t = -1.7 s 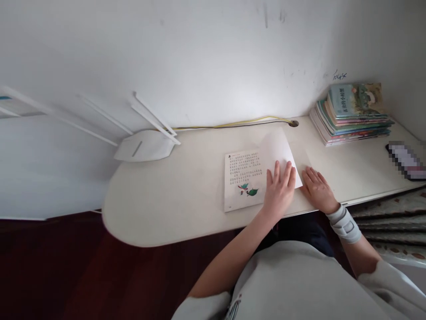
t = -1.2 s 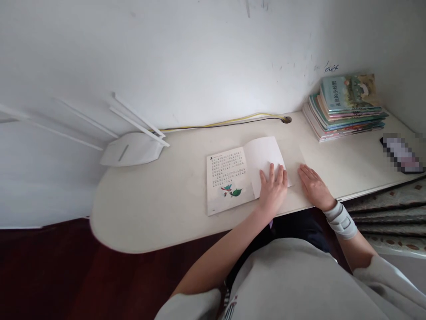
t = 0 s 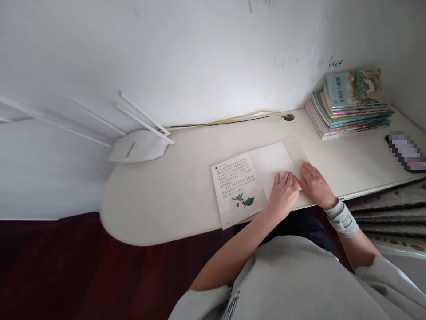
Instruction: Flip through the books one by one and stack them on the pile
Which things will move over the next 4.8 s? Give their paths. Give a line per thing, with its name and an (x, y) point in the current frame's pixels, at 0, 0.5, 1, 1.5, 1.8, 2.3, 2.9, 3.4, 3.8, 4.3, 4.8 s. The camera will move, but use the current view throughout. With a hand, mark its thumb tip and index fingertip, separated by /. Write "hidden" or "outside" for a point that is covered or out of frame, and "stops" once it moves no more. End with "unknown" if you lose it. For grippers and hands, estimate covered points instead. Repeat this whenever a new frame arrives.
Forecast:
pale green picture book: (257, 184) (260, 179) (260, 178) (265, 176) (266, 176) (266, 177) (270, 176) (275, 174) (276, 174) (277, 173) (270, 171)
clear plastic book cover: (282, 173) (280, 174) (279, 173) (280, 173) (279, 173) (271, 177) stops
left hand: (295, 185)/(295, 178) (297, 187)/(299, 183) (279, 194)/(283, 176) (283, 190)/(292, 178) (290, 192)/(294, 179) (234, 188)/(226, 175) (228, 190)/(231, 180) (233, 189)/(234, 178) (237, 187)/(236, 175) (230, 184)/(229, 174) (229, 160)/(247, 163)
right hand: (299, 179)/(299, 167) (301, 179)/(299, 167) (301, 180)/(298, 168) (300, 180)/(298, 169) (300, 180)/(298, 169) (270, 196)/(268, 174) (276, 194)/(276, 172) (262, 202)/(262, 176) (260, 209)/(260, 177) (264, 206)/(266, 177) (280, 192)/(276, 170)

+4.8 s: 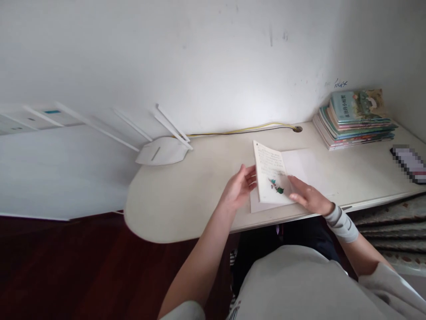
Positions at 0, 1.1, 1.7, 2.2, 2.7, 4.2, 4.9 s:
pale green picture book: (282, 176) (296, 173) (298, 173) (295, 173) stops
left hand: (247, 164)/(261, 168) (279, 177)/(283, 170) (262, 187)/(255, 176) (272, 190)/(261, 177) unknown
right hand: (291, 196)/(287, 175) (276, 198)/(271, 171) (275, 190)/(272, 176) (274, 186)/(270, 177) (272, 167)/(270, 154) (274, 163)/(270, 154) (270, 163)/(271, 158)

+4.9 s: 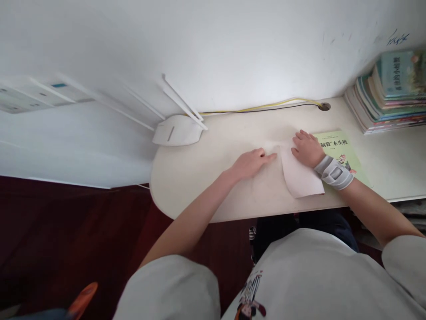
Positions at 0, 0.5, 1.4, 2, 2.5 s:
left hand: (268, 160)/(269, 159) (264, 156)/(276, 147) (267, 153)/(276, 144) (280, 182)/(272, 164) (281, 182)/(274, 165)
right hand: (293, 147)/(293, 141) (297, 175)/(297, 159) (293, 174)/(294, 159) (295, 171)/(294, 157) (297, 158)/(299, 140)

